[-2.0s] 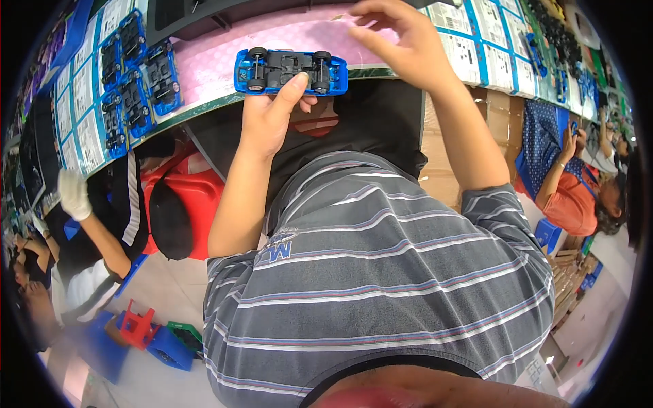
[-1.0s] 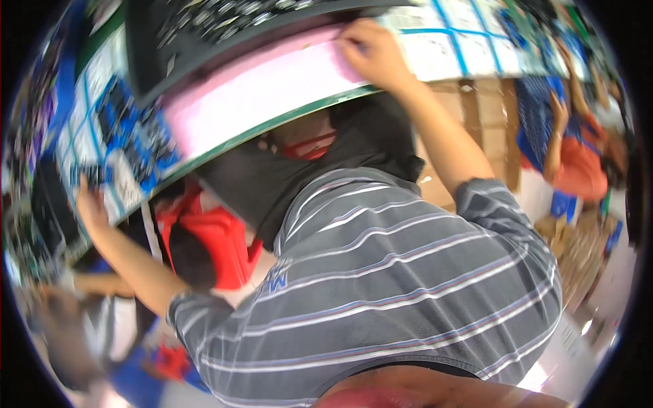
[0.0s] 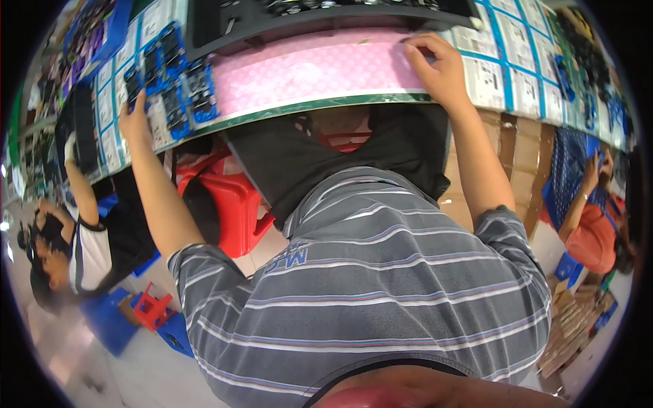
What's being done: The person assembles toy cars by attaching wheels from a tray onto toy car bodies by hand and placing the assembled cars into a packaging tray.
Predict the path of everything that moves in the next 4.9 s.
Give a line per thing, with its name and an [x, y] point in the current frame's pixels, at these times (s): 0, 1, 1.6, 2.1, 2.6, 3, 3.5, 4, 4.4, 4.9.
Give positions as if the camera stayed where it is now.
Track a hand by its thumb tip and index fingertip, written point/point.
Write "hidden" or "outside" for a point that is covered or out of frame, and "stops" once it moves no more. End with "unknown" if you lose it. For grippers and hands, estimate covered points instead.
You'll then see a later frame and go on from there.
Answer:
blue toy car: [564, 79] [532, 63] [346, 98] [336, 94] [346, 93] [337, 96] [346, 94] [338, 95] [330, 98] [344, 99]
axle with two black wheels: hidden hidden hidden hidden hidden hidden [369, 95] [360, 95] [356, 98] [371, 89]
left hand: [144, 93]/[135, 96] [328, 96]/[320, 81] [347, 96]/[339, 73] [338, 92]/[333, 68] [353, 94]/[347, 71] [344, 96]/[337, 73] [341, 96]/[334, 70] [338, 97]/[335, 72] [337, 99]/[332, 75] [353, 108]/[356, 89]
right hand: [411, 49]/[412, 46] [529, 77]/[537, 66] outside outside outside [437, 17]/[443, 8] [365, 120]/[369, 62] outside outside [353, 103]/[359, 76]

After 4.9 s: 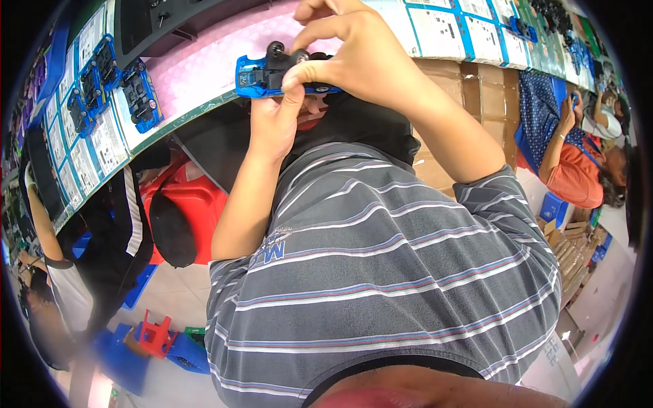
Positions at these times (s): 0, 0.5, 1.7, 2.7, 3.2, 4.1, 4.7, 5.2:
blue toy car: [288, 75] [274, 83] [88, 157] [70, 115] stops
blue toy car: [522, 30] [522, 30] [522, 30] [528, 29] [531, 28] [285, 85] [292, 67] [265, 78]
axle with two black wheels: [318, 59] hidden [122, 155] hidden hidden hidden hidden hidden
axle with two black wheels: [287, 53] [254, 81] [91, 163] hidden hidden hidden hidden hidden
axle with two black wheels: hidden hidden hidden hidden hidden hidden [319, 64] [295, 73]
left hand: [302, 83]/[302, 63] [308, 93]/[306, 89] [100, 167]/[101, 158] [75, 165]/[75, 171] [170, 126]/[171, 118] [285, 83]/[294, 62] [278, 67]/[299, 59] [254, 79]/[283, 66]
right hand: [299, 78]/[301, 46] [269, 104]/[274, 64] [388, 1]/[396, 3] [453, 10]/[453, 12] [524, 37]/[533, 27] outside [324, 89]/[318, 49] outside

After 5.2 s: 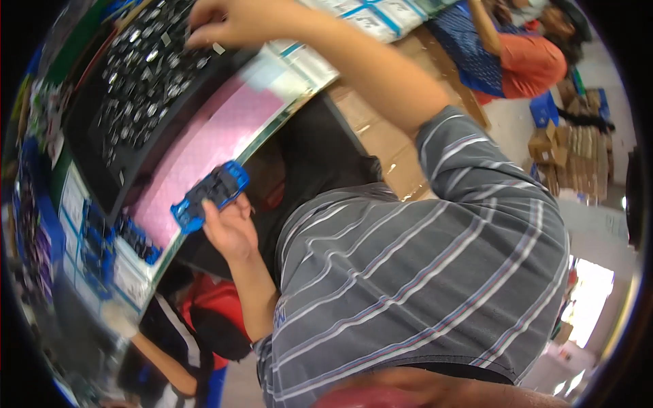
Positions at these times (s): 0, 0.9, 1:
blue toy car: [210, 196] [203, 209] [202, 211]
axle with two black wheels: [229, 180] [241, 173] [239, 174]
left hand: [203, 202]/[218, 179] [220, 190]/[229, 173] [222, 190]/[229, 173]
right hand: [200, 56]/[200, 35] [211, 32]/[223, 27] [207, 34]/[219, 31]

